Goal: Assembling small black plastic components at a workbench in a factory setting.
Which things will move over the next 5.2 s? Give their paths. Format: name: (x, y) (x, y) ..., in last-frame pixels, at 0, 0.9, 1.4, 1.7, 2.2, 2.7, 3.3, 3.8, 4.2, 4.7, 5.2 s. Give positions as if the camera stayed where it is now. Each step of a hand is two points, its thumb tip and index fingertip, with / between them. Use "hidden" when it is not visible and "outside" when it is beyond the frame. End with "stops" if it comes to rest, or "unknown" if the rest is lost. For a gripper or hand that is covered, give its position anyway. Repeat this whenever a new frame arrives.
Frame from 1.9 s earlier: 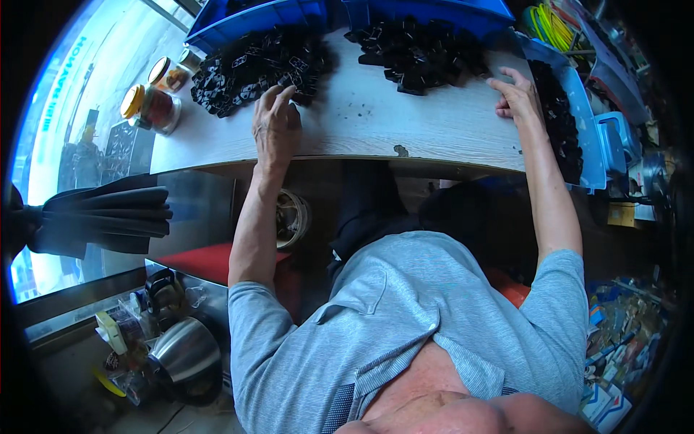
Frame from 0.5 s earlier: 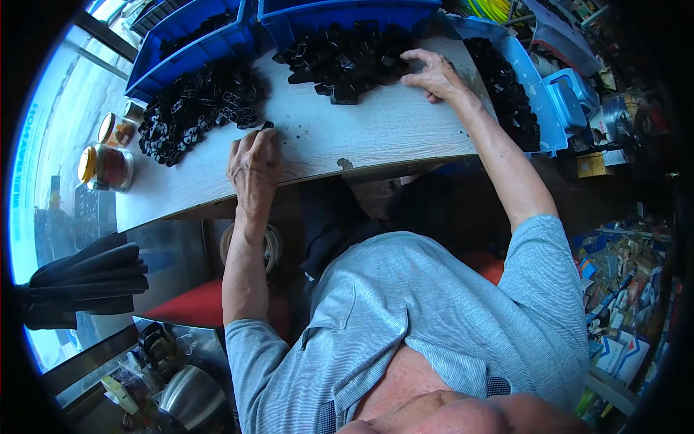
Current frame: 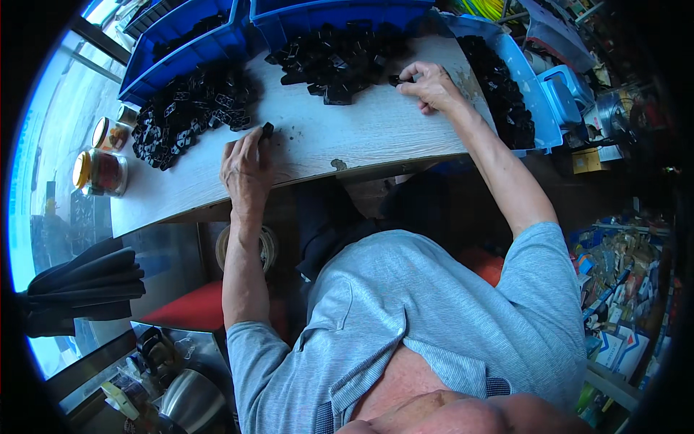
small black plastic insert: (267, 130) (335, 117) (371, 100) hidden hidden hidden hidden hidden hidden hidden hidden
black plastic housing: (398, 80) (370, 103) (381, 101) (386, 105) (387, 106) (444, 66) hidden hidden hidden hidden hidden
small black plastic insert: hidden hidden hidden hidden hidden hidden (276, 124) (281, 116) (323, 100) hidden hidden
black plastic housing: hidden hidden hidden hidden hidden (332, 99) (332, 99) (332, 99) (337, 106) (335, 117) (328, 117)
left hand: (261, 141)/(260, 128) (331, 129)/(328, 112) (363, 107)/(369, 92) (372, 113)/(385, 100) (372, 129)/(383, 100) (227, 126)/(229, 104) (272, 134)/(273, 113) (278, 129)/(273, 110) (318, 106)/(319, 94) (319, 141)/(328, 111) (314, 135)/(320, 112)
right hand: (399, 90)/(401, 78) (380, 111)/(383, 93) (384, 111)/(377, 96) (392, 111)/(379, 99) (386, 115)/(380, 105) (438, 71)/(445, 69) (346, 96)/(351, 81) (345, 94)/(350, 89) (331, 117)/(334, 111) (335, 127)/(324, 111) (329, 129)/(321, 111)

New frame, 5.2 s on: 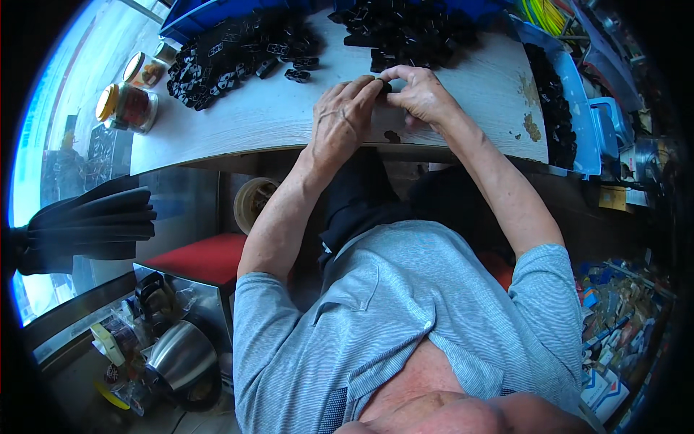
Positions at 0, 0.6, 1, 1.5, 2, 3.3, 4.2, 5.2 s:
black plastic housing: (385, 88) (381, 84) (384, 85) (387, 84) (393, 90) (410, 76) (403, 85) (406, 90)
small black plastic insert: (297, 76) (297, 76) (297, 76) (297, 76) (297, 76) (297, 76) hidden (397, 90)
left hand: (368, 102)/(380, 81) (366, 98)/(375, 76) (364, 91)/(371, 75) (368, 87)/(379, 73) (367, 107)/(386, 88) (395, 64)/(403, 70) (310, 79)/(313, 60) (387, 93)/(404, 80)
right hand: (385, 100)/(379, 80) (383, 95)/(381, 77) (385, 99)/(377, 78) (388, 96)/(383, 76) (387, 99)/(383, 85) (414, 91)/(415, 70) (406, 93)/(408, 80) (410, 100)/(406, 84)

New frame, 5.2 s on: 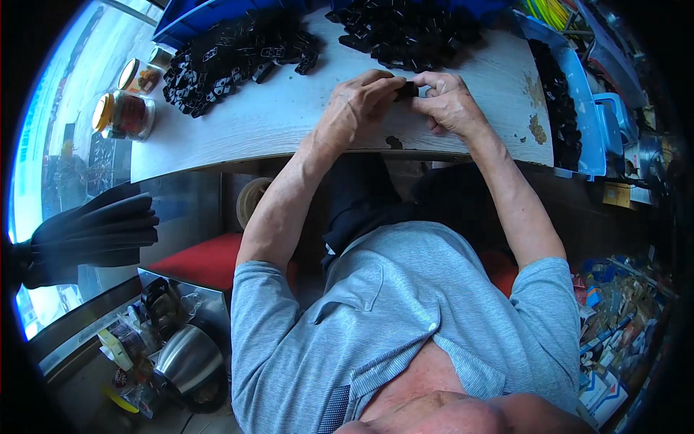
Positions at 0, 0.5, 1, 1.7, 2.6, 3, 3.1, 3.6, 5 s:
black plastic housing: (408, 91) (413, 95) (479, 65) hidden hidden hidden hidden hidden hidden
small black plastic insert: (306, 65) (306, 65) (319, 65) (337, 65) (355, 70) (362, 72) (398, 80) hidden hidden
black plastic housing: hidden hidden hidden (435, 64) (404, 81) (400, 82) (408, 84) (419, 86) hidden
small black plastic insert: hidden hidden hidden (288, 63) (288, 63) (288, 63) (288, 63) (288, 63) (329, 64)
left hand: (388, 95)/(405, 81) (386, 117)/(408, 87) (307, 72)/(303, 54) (334, 78)/(335, 58) (355, 68)/(349, 51) (351, 86)/(357, 65) (384, 87)/(392, 72) (396, 98)/(417, 79) (317, 75)/(322, 56)
right hand: (412, 102)/(407, 85) (410, 103)/(404, 90) (482, 75)/(485, 72) (425, 75)/(431, 54) (414, 82)/(423, 69) (409, 92)/(412, 75) (413, 92)/(412, 77) (420, 95)/(415, 79) (449, 49)/(455, 42)

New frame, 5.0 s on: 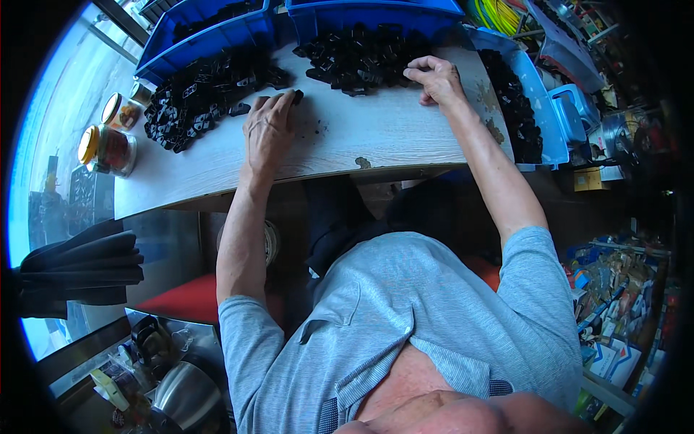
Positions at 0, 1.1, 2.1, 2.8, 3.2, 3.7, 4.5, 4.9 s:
small black plastic insert: (297, 97) (387, 100) (350, 102) (364, 103) (385, 110) hidden hidden hidden
black plastic housing: hidden (398, 107) (391, 121) (379, 115) (393, 114) (395, 116) (392, 119) (380, 121)
left hand: (287, 108)/(291, 90) (378, 108)/(380, 93) (376, 127)/(379, 116) (358, 114)/(358, 95) (376, 116)/(385, 100) (376, 131)/(391, 108) (369, 133)/(390, 110) (355, 130)/(373, 102)
right hand: (405, 71)/(410, 64) (399, 112)/(400, 98) (388, 114)/(391, 115) (386, 126)/(386, 112) (390, 126)/(388, 113) (400, 125)/(387, 112) (396, 127)/(386, 115) (388, 126)/(388, 114)

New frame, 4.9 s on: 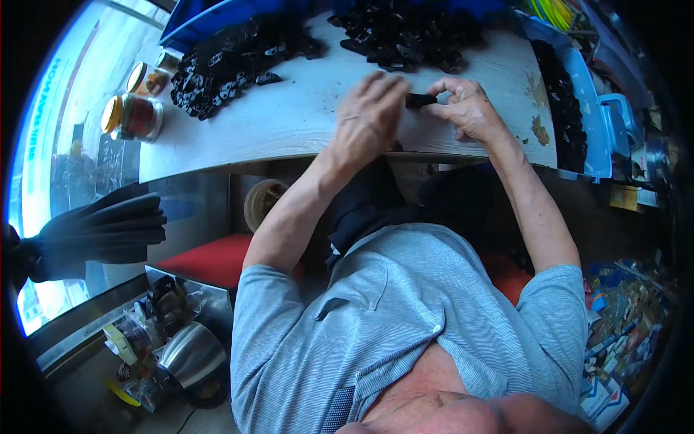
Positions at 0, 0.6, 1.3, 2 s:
black plastic housing: (420, 101) (536, 69) hidden hidden
small black plastic insert: (268, 78) (290, 70) (319, 61) (354, 74)
left hand: (391, 108)/(413, 81) (299, 93)/(311, 68) (313, 67)/(313, 58) (345, 87)/(350, 69)
right hand: (427, 108)/(429, 95) (516, 67)/(524, 63) (452, 72)/(455, 53) (438, 81)/(443, 65)

